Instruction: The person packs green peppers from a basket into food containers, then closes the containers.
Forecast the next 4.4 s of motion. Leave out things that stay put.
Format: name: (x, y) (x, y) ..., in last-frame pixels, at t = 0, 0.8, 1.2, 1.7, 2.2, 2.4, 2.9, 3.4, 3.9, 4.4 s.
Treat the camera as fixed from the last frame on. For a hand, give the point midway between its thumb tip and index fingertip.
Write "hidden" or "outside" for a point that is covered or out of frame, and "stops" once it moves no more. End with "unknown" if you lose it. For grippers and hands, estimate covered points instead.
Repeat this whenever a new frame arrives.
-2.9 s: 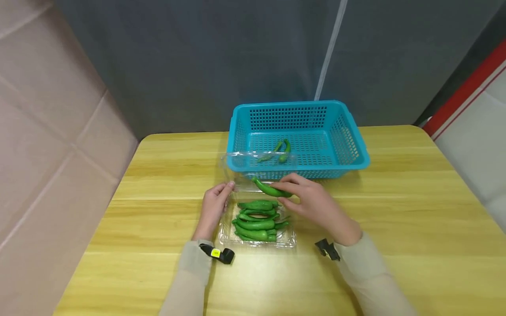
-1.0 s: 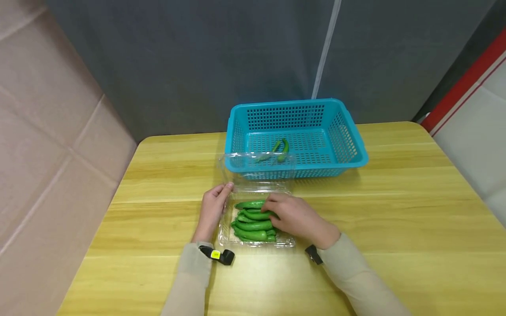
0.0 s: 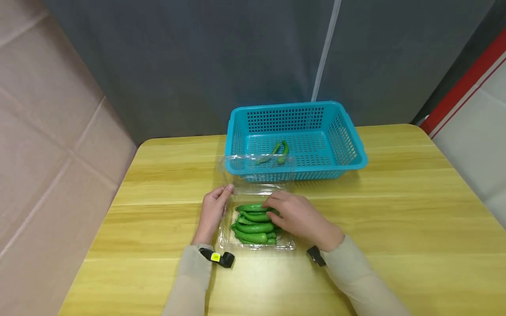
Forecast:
right hand: (265, 213) (293, 189) (305, 181) (306, 166) (294, 155) (291, 153) (285, 154) (279, 160) (277, 163) (284, 160)

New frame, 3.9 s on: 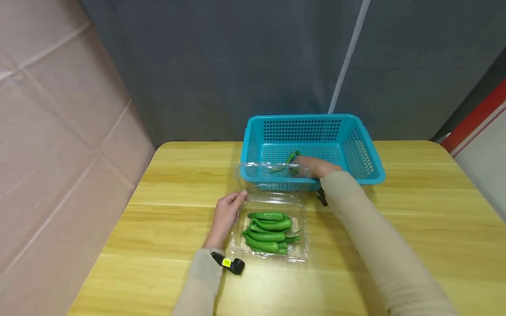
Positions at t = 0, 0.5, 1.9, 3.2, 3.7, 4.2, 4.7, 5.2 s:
thick green pepper: (296, 169) (298, 171) (311, 159) (316, 152) (309, 170) (301, 181) (297, 183) (290, 189)
right hand: (291, 172) (297, 168) (309, 161) (314, 155) (306, 173) (297, 184) (294, 187) (287, 192)

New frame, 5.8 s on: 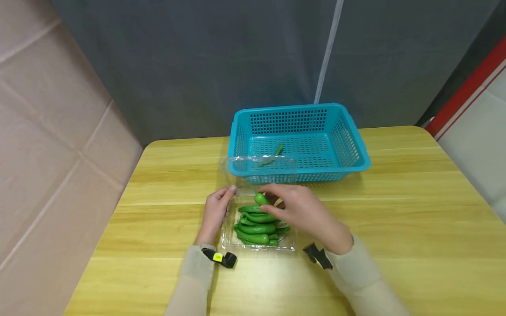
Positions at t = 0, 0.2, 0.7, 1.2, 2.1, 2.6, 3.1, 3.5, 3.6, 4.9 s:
thick green pepper: (262, 199) (259, 202) (257, 206) (260, 223) (259, 226) (261, 228) (266, 229) stops
right hand: (259, 203) (256, 205) (255, 210) (257, 226) (256, 228) (258, 219) (270, 206) (285, 194) (291, 191) (305, 160)

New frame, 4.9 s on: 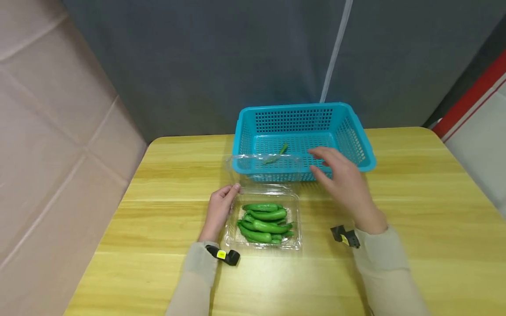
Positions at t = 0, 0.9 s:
right hand: (310, 160) (300, 142)

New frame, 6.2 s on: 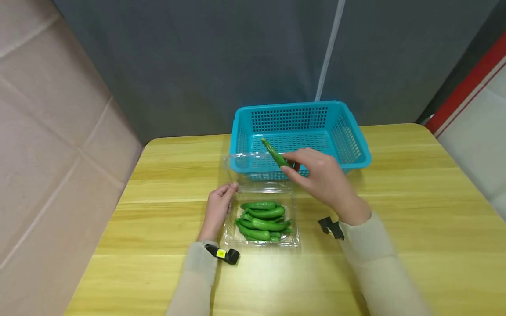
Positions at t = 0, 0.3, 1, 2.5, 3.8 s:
slender green pepper: hidden (270, 171) (264, 184) (258, 207) (264, 209)

